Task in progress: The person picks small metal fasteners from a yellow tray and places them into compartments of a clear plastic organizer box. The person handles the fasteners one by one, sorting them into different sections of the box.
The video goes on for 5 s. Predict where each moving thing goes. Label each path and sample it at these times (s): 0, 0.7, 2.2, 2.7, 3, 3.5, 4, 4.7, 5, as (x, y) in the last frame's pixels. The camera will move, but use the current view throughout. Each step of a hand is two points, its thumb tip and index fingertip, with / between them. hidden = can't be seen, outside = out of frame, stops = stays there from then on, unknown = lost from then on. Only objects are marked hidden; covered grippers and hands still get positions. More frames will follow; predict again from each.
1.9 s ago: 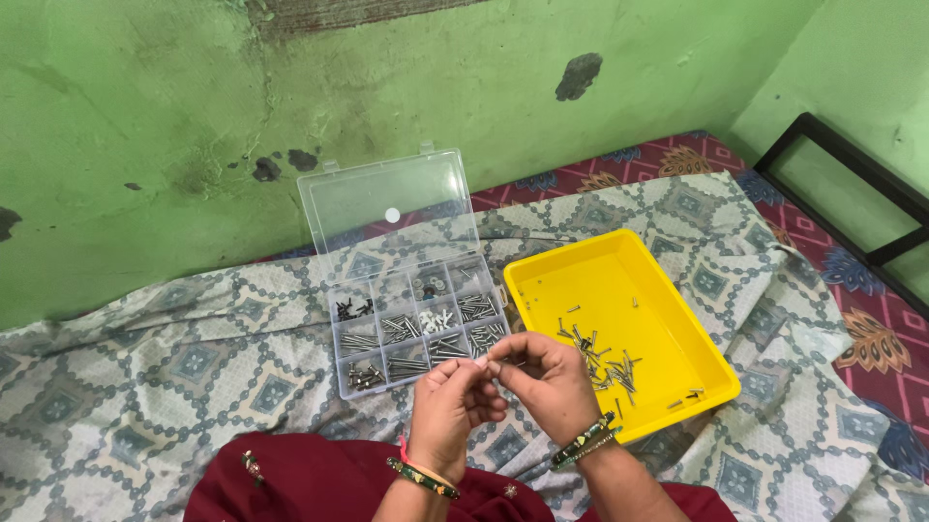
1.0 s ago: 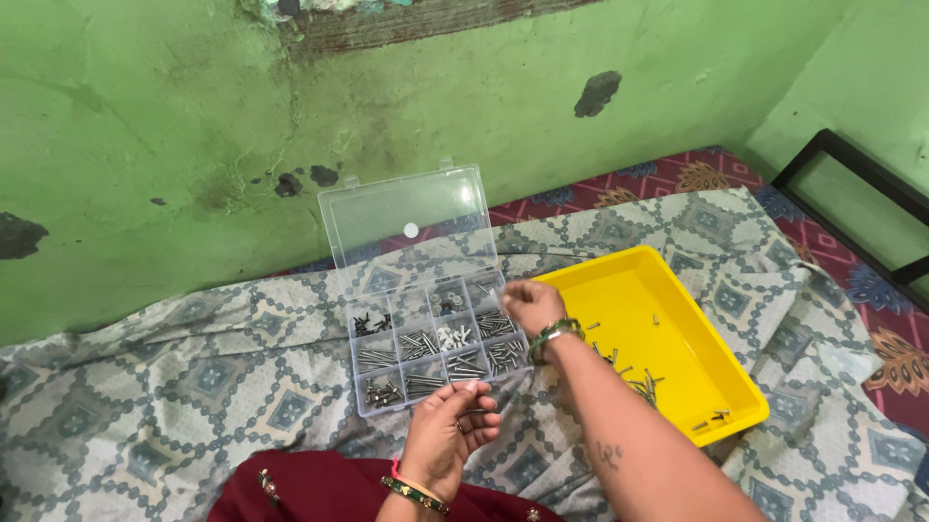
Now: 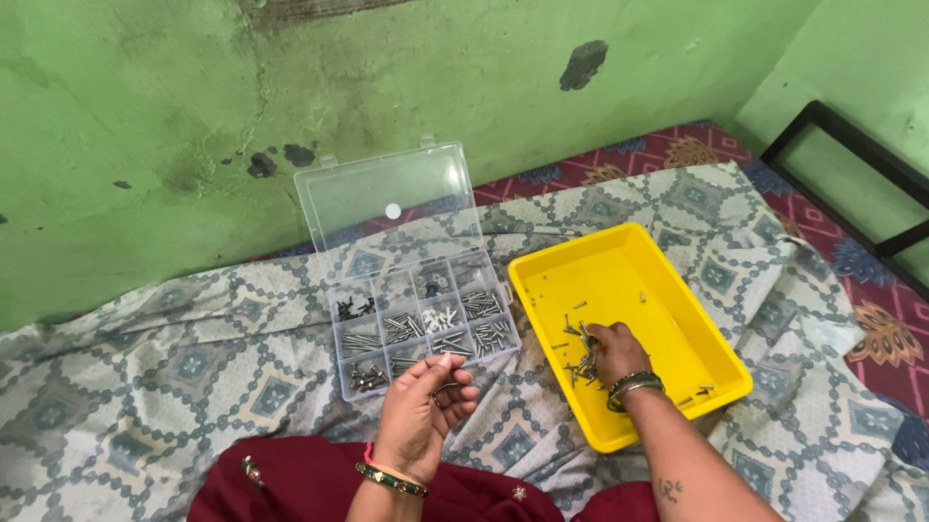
small black screw: hidden (612, 357) (501, 363) (502, 358) (500, 359) (480, 370) hidden hidden hidden
left hand: (442, 360)/(457, 362) (445, 362)/(463, 363) (487, 370)/(494, 360) (489, 370)/(496, 358) (484, 367)/(494, 356) (469, 375)/(475, 369) (333, 310)/(339, 309) (417, 341)/(426, 339) (447, 338)/(461, 338)
right hand: (601, 348)/(590, 329) (609, 349)/(612, 348) (511, 365)/(507, 357) (515, 364)/(514, 348) (512, 365)/(512, 318) (493, 373)/(486, 358) (500, 363)/(495, 348) (632, 347)/(633, 337) (595, 361)/(602, 354)

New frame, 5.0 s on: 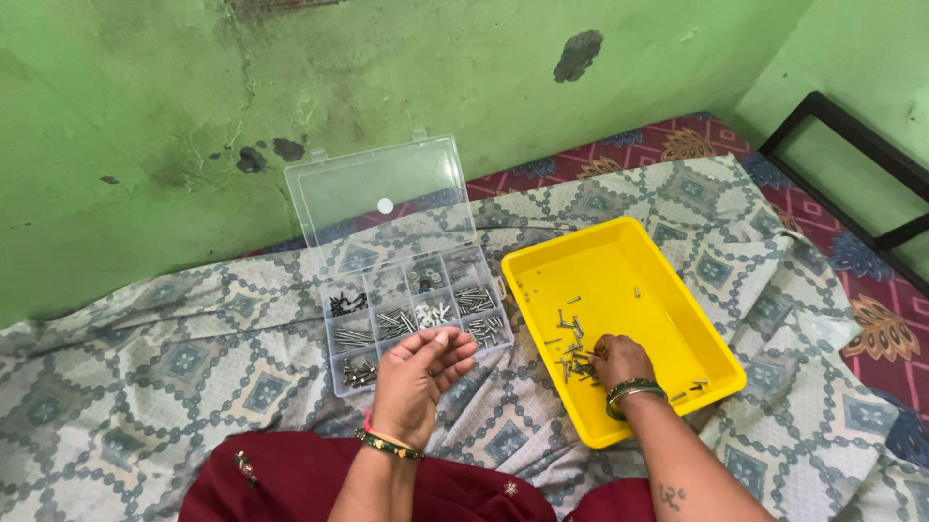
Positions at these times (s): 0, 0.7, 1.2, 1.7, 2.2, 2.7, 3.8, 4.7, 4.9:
small black screw: hidden (508, 344) (502, 348) (493, 346) (496, 357) (492, 331) hidden hidden hidden
left hand: (439, 333)/(453, 333) (482, 354)/(491, 351) (484, 351)/(492, 350) (479, 345)/(494, 352) (482, 344)/(500, 354) (480, 338)/(505, 352) (321, 308)/(332, 311) (426, 345)/(438, 347) (435, 344)/(448, 348)
right hand: (592, 357)/(599, 350) (521, 350)/(518, 330) (508, 355)/(504, 325) (498, 370)/(500, 326) (503, 370)/(509, 318) (499, 371)/(500, 329) (570, 366)/(562, 356) (599, 365)/(612, 346) (603, 344)/(604, 336)

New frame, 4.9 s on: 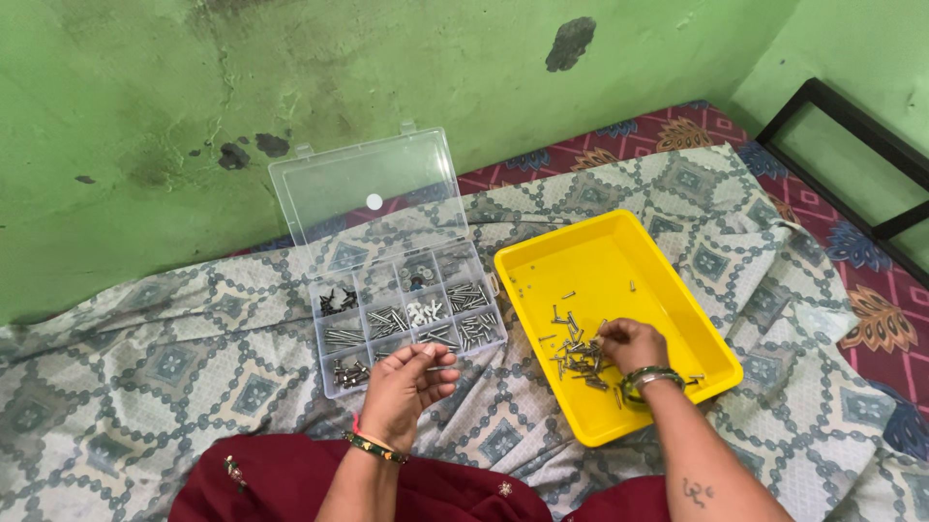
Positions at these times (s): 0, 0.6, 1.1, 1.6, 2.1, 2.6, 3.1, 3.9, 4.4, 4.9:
small silver screw: (599, 339) (528, 345) (499, 366) (497, 366) (487, 362) (500, 383) (502, 394) (597, 327) hidden hidden
left hand: (426, 349)/(440, 352) (492, 368)/(505, 365) (480, 356)/(492, 360) (478, 354)/(491, 364) (477, 355)/(494, 382) (492, 381)/(499, 392) (471, 401)/(476, 406) (466, 390)/(472, 394) stops
right hand: (600, 343)/(601, 334) (541, 339)/(537, 327) (509, 373)/(504, 340) (505, 379)/(499, 352) (502, 369)/(491, 361) (510, 387)/(503, 378) (507, 395)/(502, 388) (604, 321)/(607, 308) (594, 387)/(610, 372) (587, 422)/(576, 421)

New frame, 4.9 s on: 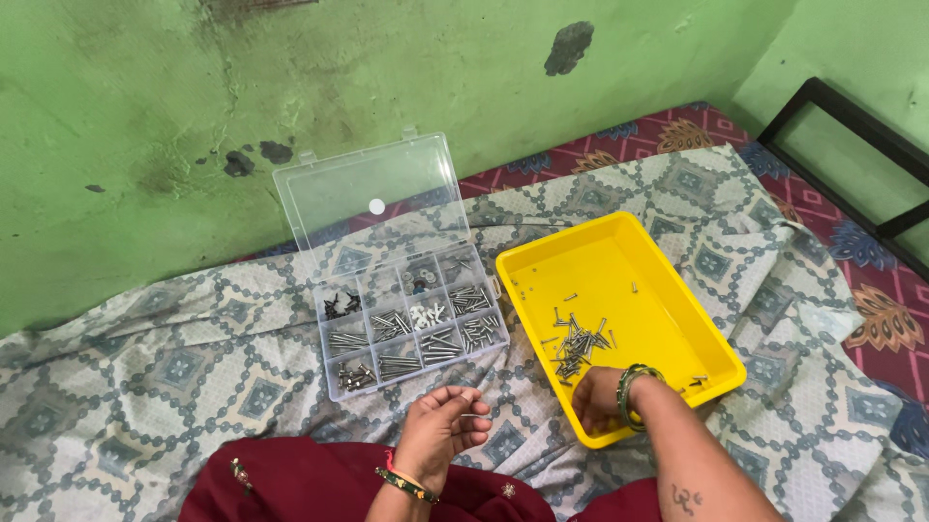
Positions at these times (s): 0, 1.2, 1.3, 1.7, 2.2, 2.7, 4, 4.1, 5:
small silver screw: hidden hidden hidden (560, 331) (499, 355) (492, 366) hidden hidden hidden
left hand: (468, 392)/(475, 398) (468, 389)/(475, 393) (469, 388)/(477, 392) (486, 382)/(496, 388) (487, 362)/(493, 362) (475, 373)/(491, 369) (447, 385)/(455, 395) (441, 384)/(450, 395) (451, 383)/(460, 394)
right hand: (591, 421)/(580, 420) (597, 357)/(600, 353) (598, 361)/(600, 357) (582, 327)/(576, 322) (516, 353)/(508, 342) (490, 379)/(492, 349) (496, 359)/(495, 357) (498, 329)/(496, 333) (611, 367)/(624, 358)

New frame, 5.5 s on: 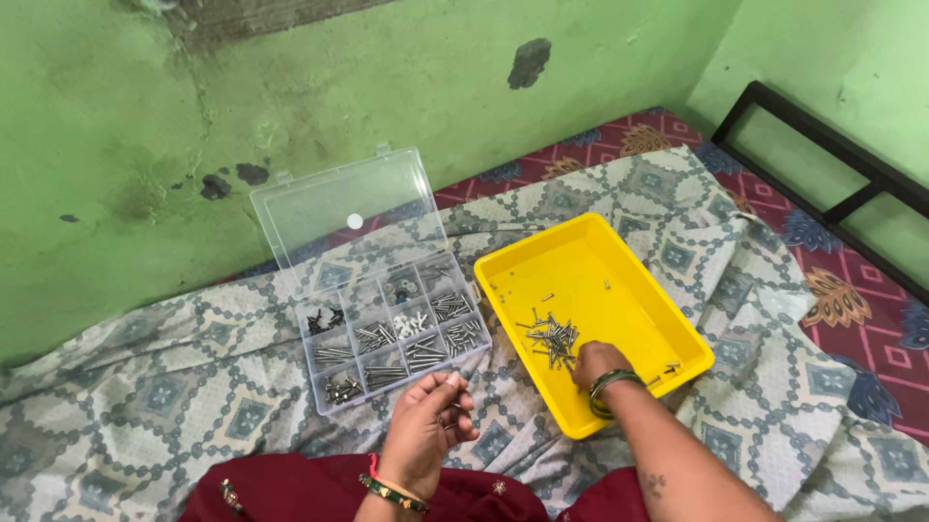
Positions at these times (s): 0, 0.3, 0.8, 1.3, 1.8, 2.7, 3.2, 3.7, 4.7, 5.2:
small silver bolt: hidden (565, 344) (504, 403) (523, 461) outside hidden outside outside (311, 452) (339, 364)
left hand: (450, 378)/(460, 387) (486, 371)/(488, 382) (495, 400)/(495, 400) (512, 452)/(509, 453) outside unknown
right hand: (579, 372)/(581, 366) (563, 349)/(562, 340) (521, 397)/(513, 391) (549, 466)/(538, 451) outside unknown

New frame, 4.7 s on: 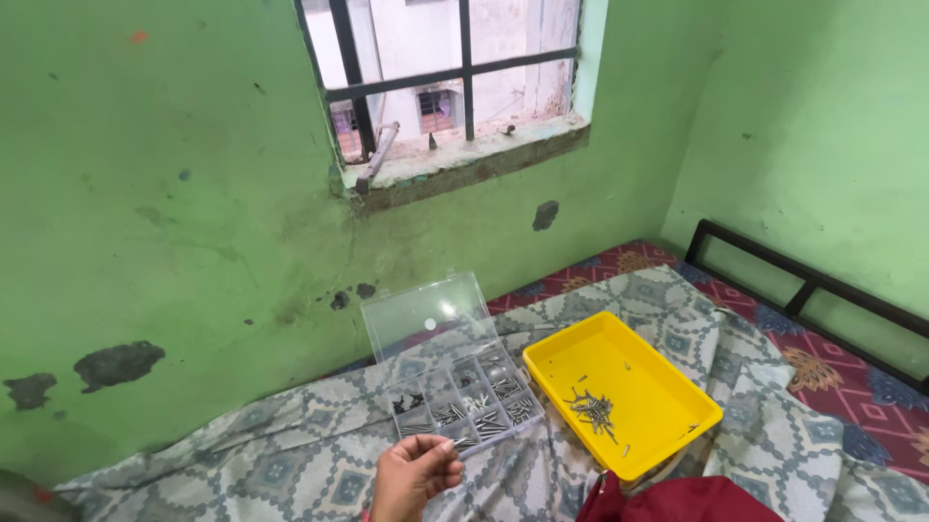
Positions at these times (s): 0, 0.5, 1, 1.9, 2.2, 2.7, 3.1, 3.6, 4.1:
small silver bolt: (459, 442) (462, 399) (504, 411) (486, 409) (490, 410) (496, 411) (497, 428) (506, 457) hidden
left hand: (447, 439)/(447, 439) (451, 400)/(453, 401) (491, 411)/(491, 414) (483, 410)/(486, 405) (488, 411)/(491, 402) (495, 412)/(496, 402) (490, 422)/(496, 428) (488, 426)/(487, 429) (471, 396)/(476, 398)

